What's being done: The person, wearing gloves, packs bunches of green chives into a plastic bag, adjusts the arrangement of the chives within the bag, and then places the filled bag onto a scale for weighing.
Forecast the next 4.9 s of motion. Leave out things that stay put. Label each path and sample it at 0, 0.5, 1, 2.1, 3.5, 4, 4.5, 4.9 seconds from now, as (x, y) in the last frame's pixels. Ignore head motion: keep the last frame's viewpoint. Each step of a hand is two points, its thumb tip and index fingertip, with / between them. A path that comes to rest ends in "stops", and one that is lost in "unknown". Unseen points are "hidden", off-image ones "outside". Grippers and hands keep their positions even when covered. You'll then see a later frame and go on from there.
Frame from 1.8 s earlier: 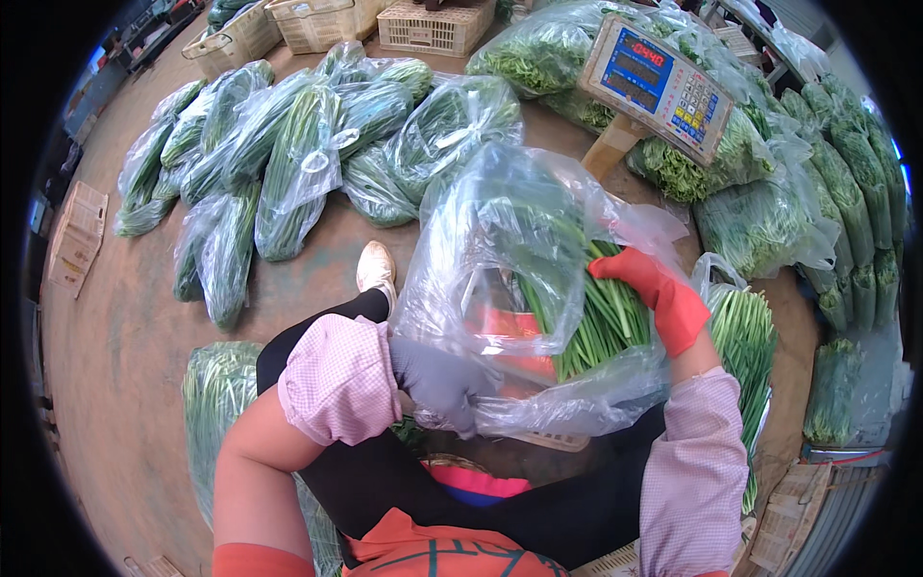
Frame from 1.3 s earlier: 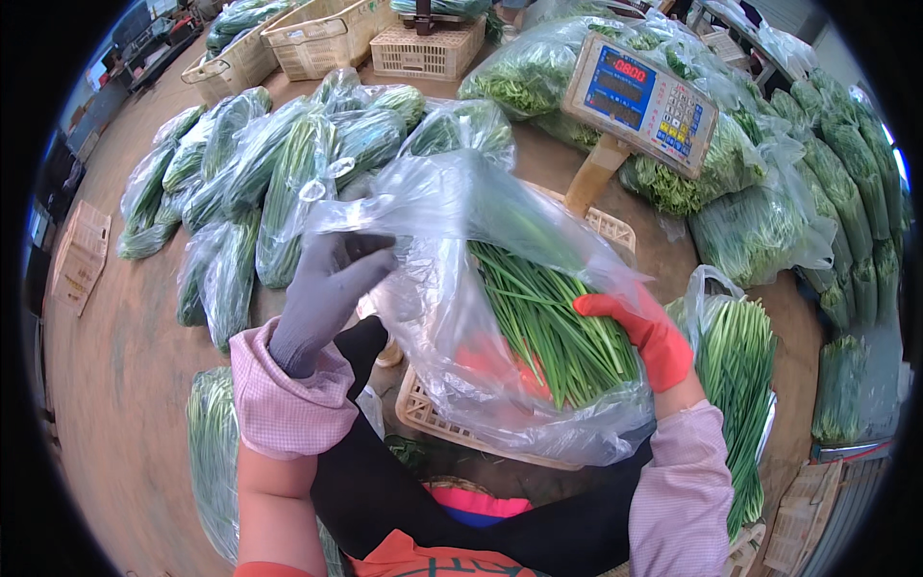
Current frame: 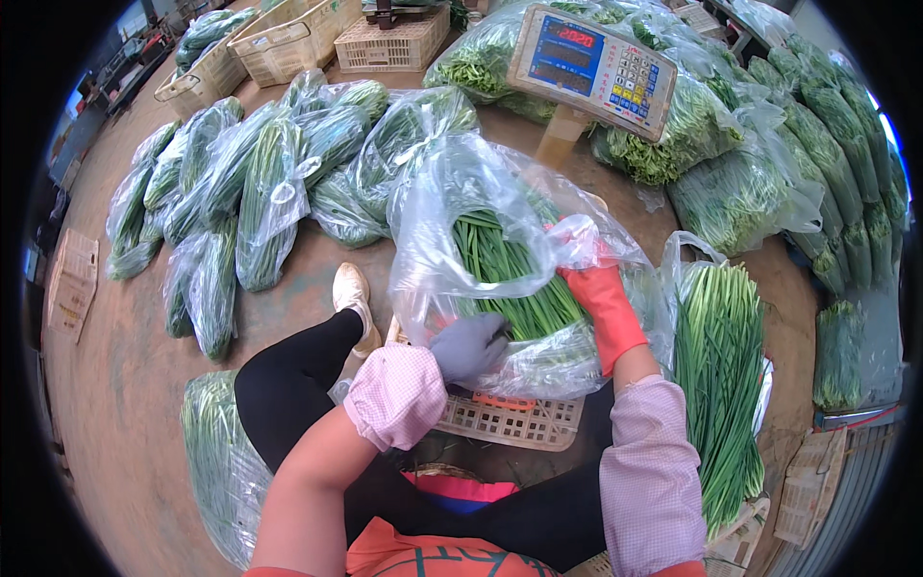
clear plastic bag: (519, 267) (526, 266) (526, 264) (529, 270) (519, 268) (530, 259) (520, 260) (541, 261)
large bunch of green chives: (519, 281) (522, 273) (530, 286) (538, 289) (527, 281) (528, 270) (547, 271) (559, 273)
few long chive stalks: hidden hidden hidden hidden (582, 280) (586, 268) (658, 252) (854, 483)
left hand: (503, 351)/(507, 331) (546, 370)/(559, 334) (530, 365)/(530, 344) (540, 392)/(554, 372) (540, 384)/(547, 349) (543, 335)/(549, 286) (551, 322)/(572, 293) (545, 318)/(573, 288)
right hand: (558, 255)/(561, 226) (555, 297)/(557, 263) (568, 298)/(573, 259) (590, 310)/(594, 265) (568, 286)/(568, 269) (585, 286)/(578, 267) (698, 283)/(656, 280) (813, 556)/(814, 529)

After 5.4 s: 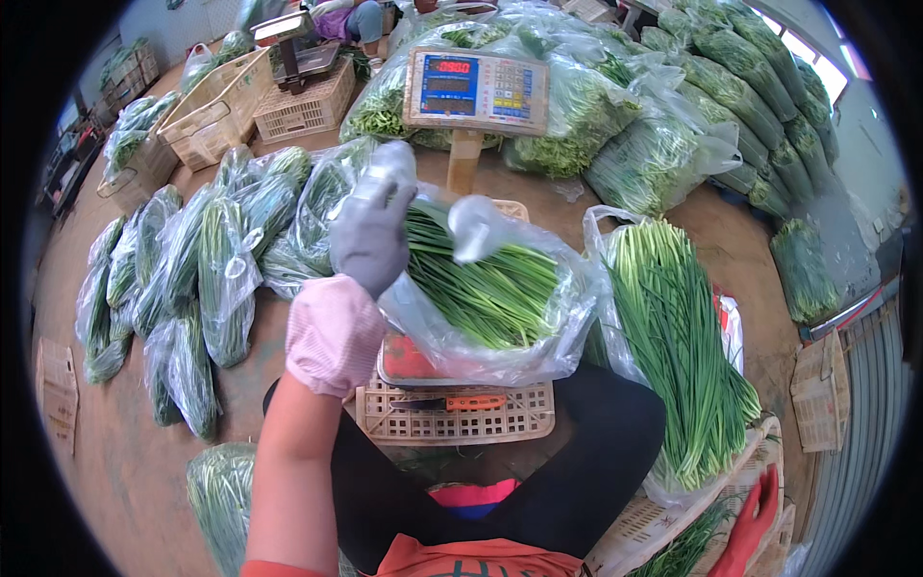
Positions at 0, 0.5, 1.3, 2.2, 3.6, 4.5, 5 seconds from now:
clear plastic bag: (476, 281) (427, 259) (368, 252) (434, 292) (445, 282) stops
large bunch of green chives: (476, 281) (454, 268) (440, 300) (461, 304) (459, 287) (446, 277) (456, 278)
single chive stalk: hidden hidden hidden hidden hidden (402, 304) (435, 370)
left hand: (384, 228)/(399, 194) (327, 257)/(329, 204) (308, 302)/(314, 247) (401, 379)/(410, 360) (418, 276)/(417, 268) (374, 309)/(371, 296) (399, 357)/(396, 347)
right hand: (754, 484)/(769, 466) (428, 308)/(429, 285) (449, 248)/(434, 236) (475, 276)/(465, 268) (485, 266)/(483, 254) (478, 279)/(479, 255) (466, 363)/(453, 332)

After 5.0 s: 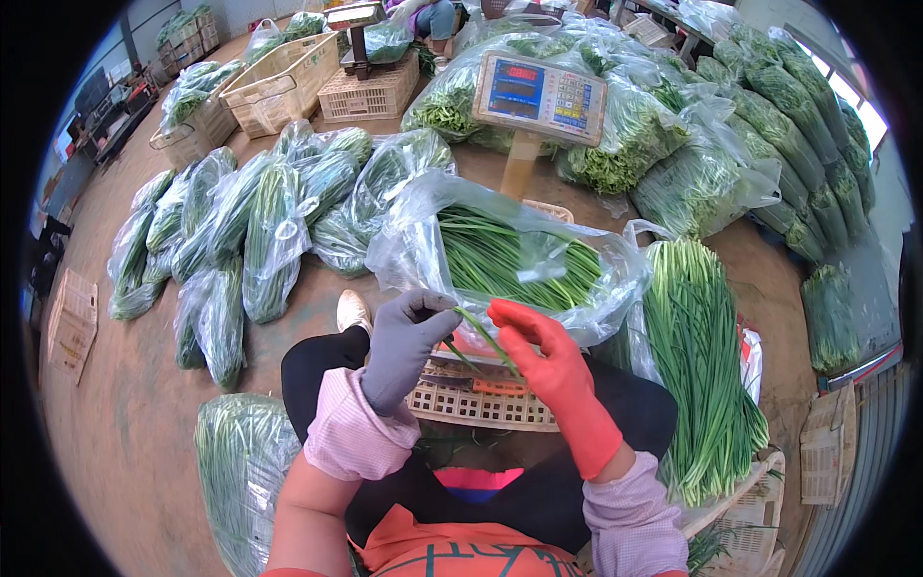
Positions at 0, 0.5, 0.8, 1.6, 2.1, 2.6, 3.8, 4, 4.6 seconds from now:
clear plastic bag: (505, 260) (505, 260) (517, 263) (509, 260) (503, 261) (495, 262) (494, 267) (492, 266) (486, 262)
large bunch of green chives: (512, 260) (512, 260) (512, 260) (512, 260) (512, 260) (512, 260) (518, 287) (512, 288) (497, 284)
single chive stalk: hidden hidden hidden (578, 267) (833, 463) hidden hidden hidden hidden
left hand: (453, 317)/(451, 308) (498, 355)/(499, 321) (501, 341)/(509, 286) (494, 362)/(498, 355) (512, 374)/(520, 365) (493, 347)/(513, 315) (478, 359)/(486, 341) (463, 381)/(480, 353) (428, 357)/(439, 335)
right hand: (513, 332)/(505, 303) (648, 386)/(630, 394) (773, 554)/(782, 548) (593, 276)/(595, 273) (786, 525)/(801, 521) (650, 369)/(649, 339) (544, 254)/(542, 256) stops

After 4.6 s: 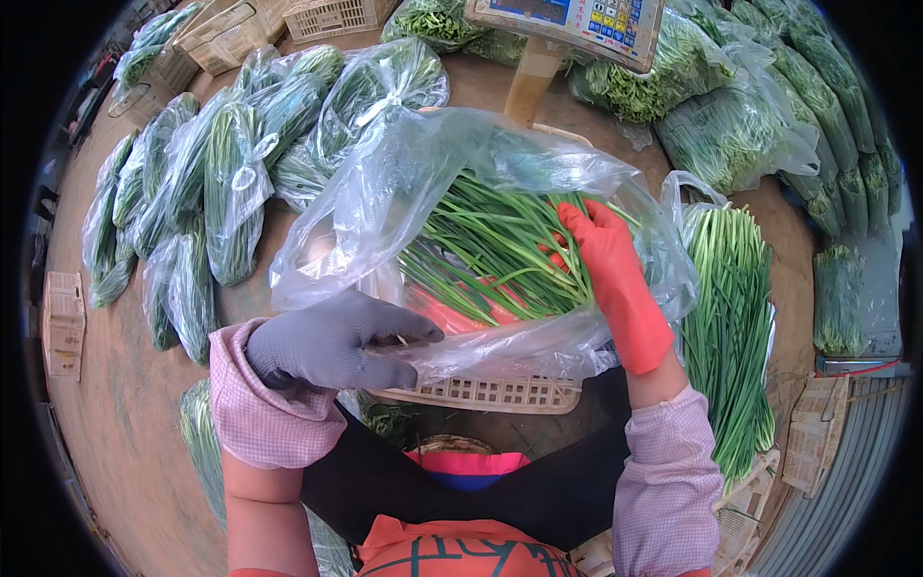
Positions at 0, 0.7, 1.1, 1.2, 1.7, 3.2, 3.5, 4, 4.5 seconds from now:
clear plastic bag: (483, 245) (475, 241) (488, 236) (502, 235) (489, 238) (494, 227) (496, 230) (482, 228) (494, 247)
large bunch of green chives: (498, 248) (492, 241) (519, 251) (532, 250) (510, 252) (517, 241) (520, 240) (487, 245) (487, 245)
yellowed chive leaf: hidden hidden hidden hidden hidden hidden (432, 217) (821, 300) hidden
left hand: (403, 383)/(419, 336) (362, 269)/(365, 209) (450, 277)/(473, 222) (444, 273)/(469, 220) (405, 282)/(423, 259) (411, 229)/(403, 220) (402, 226)/(400, 207) (384, 151)/(375, 108) (334, 146)/(265, 68)
right hand: (560, 207)/(551, 209) (510, 297)/(507, 264) (477, 235)/(462, 218) (481, 232)/(465, 218) (481, 209)/(468, 202) (470, 225)/(458, 203) (461, 226)/(443, 203) (815, 378)/(811, 348) (749, 527)/(755, 521)

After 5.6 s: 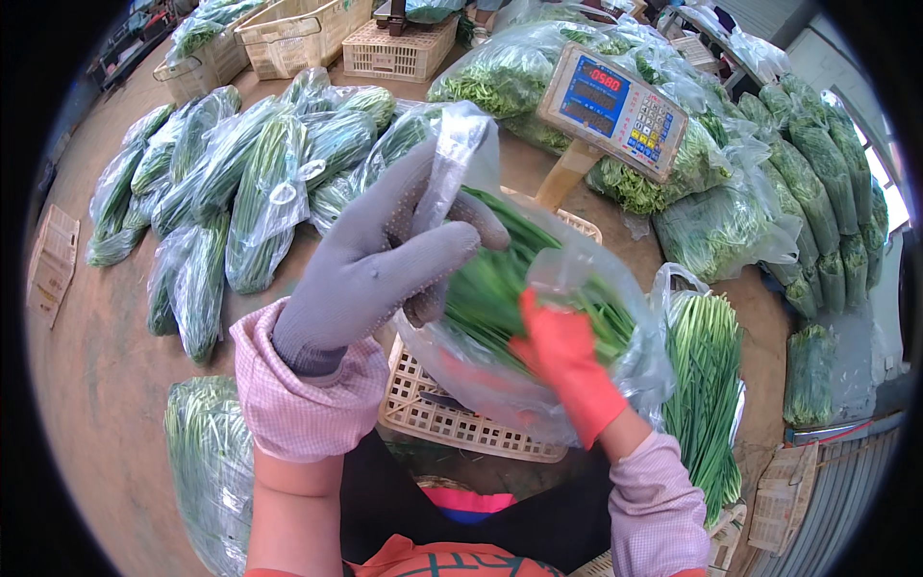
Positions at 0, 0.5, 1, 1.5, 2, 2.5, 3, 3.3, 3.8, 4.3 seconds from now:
clear plastic bag: (526, 296) (513, 302) (497, 283) (507, 297) (467, 295) (458, 286) (468, 276) (481, 270) (475, 282) (472, 279)
large bunch of green chives: (526, 296) (515, 301) (503, 298) (512, 309) (471, 306) (494, 334) (485, 289) (496, 277) (512, 320) (520, 288)
left hand: (464, 235)/(464, 149) (415, 346)/(437, 193) (381, 339)/(384, 215) (400, 319)/(403, 224) (295, 389)/(330, 206) (280, 451)/(344, 206) (382, 273)/(370, 177) (368, 298)/(337, 174) (397, 315)/(392, 190) (423, 341)/(400, 200)
right hand: (524, 342)/(526, 310) (568, 263)/(563, 242) (569, 275)/(567, 240) (586, 263)/(583, 236) (510, 289)/(503, 264) (553, 272)/(552, 260) (570, 262)/(563, 241) (596, 225)/(588, 199) (538, 277)/(537, 255) (581, 239)/(576, 225)

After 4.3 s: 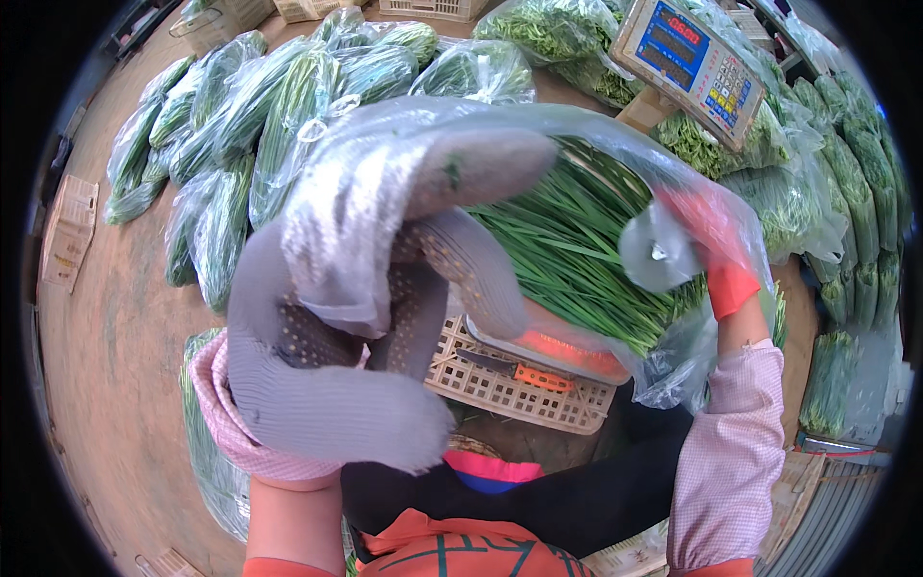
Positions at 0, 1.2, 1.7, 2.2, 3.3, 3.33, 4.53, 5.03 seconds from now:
clear plastic bag: (541, 231) (700, 248) (639, 253) (615, 250) (643, 313) (667, 309) (536, 255) (521, 269)
large bunch of green chives: (577, 245) (541, 267) (529, 238) (530, 251) stops
handful of green chives: hidden hidden (747, 432) (722, 427) (394, 133) (481, 189) hidden hidden
right hand: (653, 200)/(644, 184) (861, 291)/(858, 281) (737, 457)/(771, 438) (693, 465)/(728, 465) (516, 264)/(505, 223) (532, 264)/(523, 228) (732, 529)/(741, 523) (691, 498)/(714, 485)

